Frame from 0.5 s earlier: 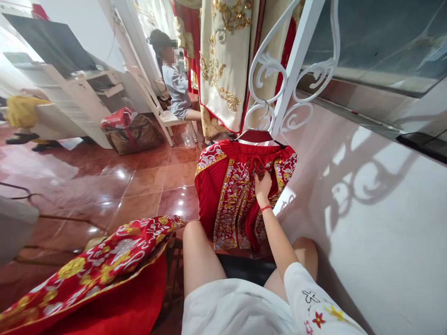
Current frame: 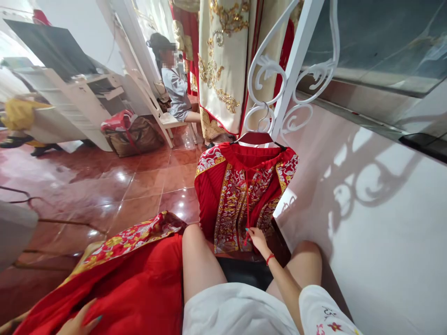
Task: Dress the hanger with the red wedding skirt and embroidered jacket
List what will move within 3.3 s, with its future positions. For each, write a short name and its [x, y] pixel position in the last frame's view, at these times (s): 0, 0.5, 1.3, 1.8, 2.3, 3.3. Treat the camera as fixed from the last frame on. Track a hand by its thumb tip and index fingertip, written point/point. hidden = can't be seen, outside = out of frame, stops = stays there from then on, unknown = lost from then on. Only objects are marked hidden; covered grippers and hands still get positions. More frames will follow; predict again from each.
red pleated wedding skirt: [243, 194] [241, 193] [243, 195] [238, 218] [243, 237] [241, 236]
right hand: [249, 225]/[248, 226] [255, 178]/[253, 186] [277, 164]/[293, 156] [286, 205]/[288, 205] [280, 253]/[284, 246] [263, 256]/[257, 253]

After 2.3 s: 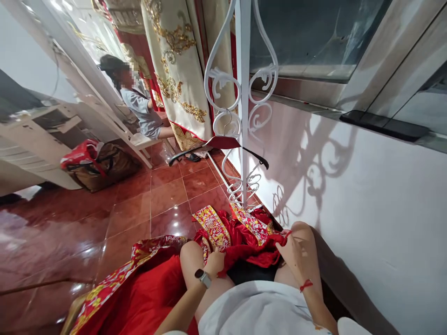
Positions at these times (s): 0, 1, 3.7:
red pleated wedding skirt: [241, 237] [238, 237] [239, 204]
left hand: [225, 263]/[228, 258] [220, 248]/[228, 234] [208, 162]/[213, 156]
right hand: [277, 241]/[279, 234] [264, 250]/[258, 249] [280, 164]/[267, 144]

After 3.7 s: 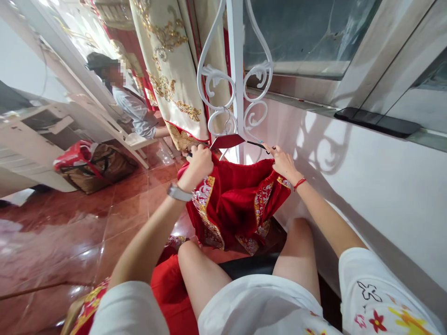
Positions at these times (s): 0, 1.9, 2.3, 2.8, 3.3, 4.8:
red pleated wedding skirt: [236, 203] [232, 193] [230, 195] [227, 196] [227, 196] [235, 192]
left hand: [205, 161]/[209, 155] [201, 161]/[206, 151] [204, 157]/[206, 148] [199, 158]/[203, 162] [190, 172]/[185, 164] [208, 174]/[203, 156]
right hand: [277, 161]/[263, 142] [260, 118]/[255, 115] [259, 165]/[254, 147] [256, 152]/[252, 139] [254, 151]/[251, 143] [274, 137]/[277, 129]

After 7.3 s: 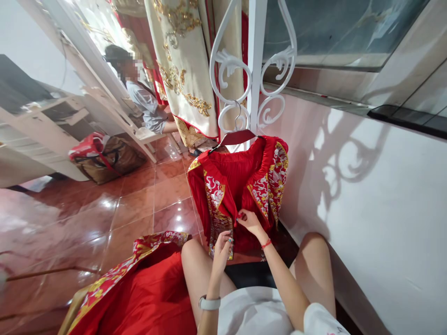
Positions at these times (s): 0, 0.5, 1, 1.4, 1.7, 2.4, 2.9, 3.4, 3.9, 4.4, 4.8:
right hand: [238, 219]/[238, 217] [245, 226]/[242, 226] [242, 216]/[239, 219] [240, 224]/[238, 228] [243, 209]/[240, 212] [246, 210]/[243, 214] [239, 186]/[237, 190] [257, 169]/[261, 152] [283, 155]/[283, 157] [276, 134]/[278, 131] [280, 144]/[280, 141]

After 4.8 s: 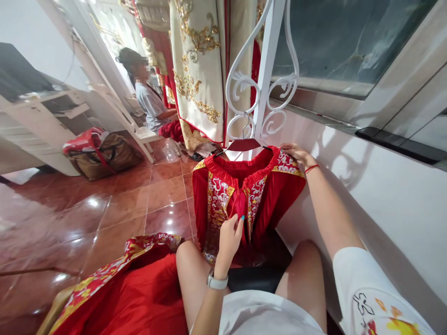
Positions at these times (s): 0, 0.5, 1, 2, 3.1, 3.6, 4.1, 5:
left hand: [241, 219]/[241, 228] [238, 214]/[239, 214] [239, 213]/[241, 210] [260, 236]/[260, 245] unknown
right hand: [279, 154]/[280, 151] [275, 174]/[273, 171] [233, 193]/[237, 197] [240, 201]/[239, 211] [241, 186]/[251, 189] [247, 183]/[254, 188] [245, 187]/[256, 190] [246, 200]/[253, 202]

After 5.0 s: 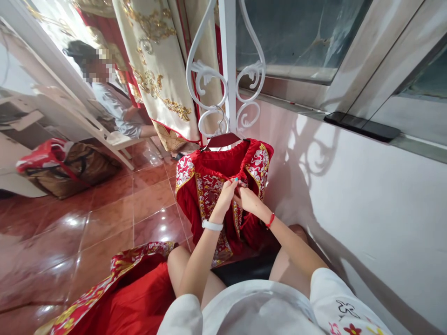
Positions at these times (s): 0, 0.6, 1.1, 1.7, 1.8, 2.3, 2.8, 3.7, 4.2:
red pleated wedding skirt: [223, 195] [225, 199] [222, 200] [221, 204] [222, 206] [221, 203] [220, 201] [221, 202] [226, 200]
left hand: [241, 179]/[240, 184] [238, 178]/[235, 187] [240, 179]/[237, 188] [237, 193]/[238, 203] [240, 193]/[239, 203] [240, 202]/[239, 209] [236, 210]/[237, 214] [211, 190]/[211, 196] [209, 175]/[213, 169]
right hand: [230, 197]/[237, 198] [276, 152]/[271, 142] [271, 168]/[266, 152] [218, 184]/[214, 192] [218, 180]/[213, 185] [215, 170]/[212, 170] [216, 170]/[218, 172] [217, 169]/[222, 174] [216, 166]/[222, 176]

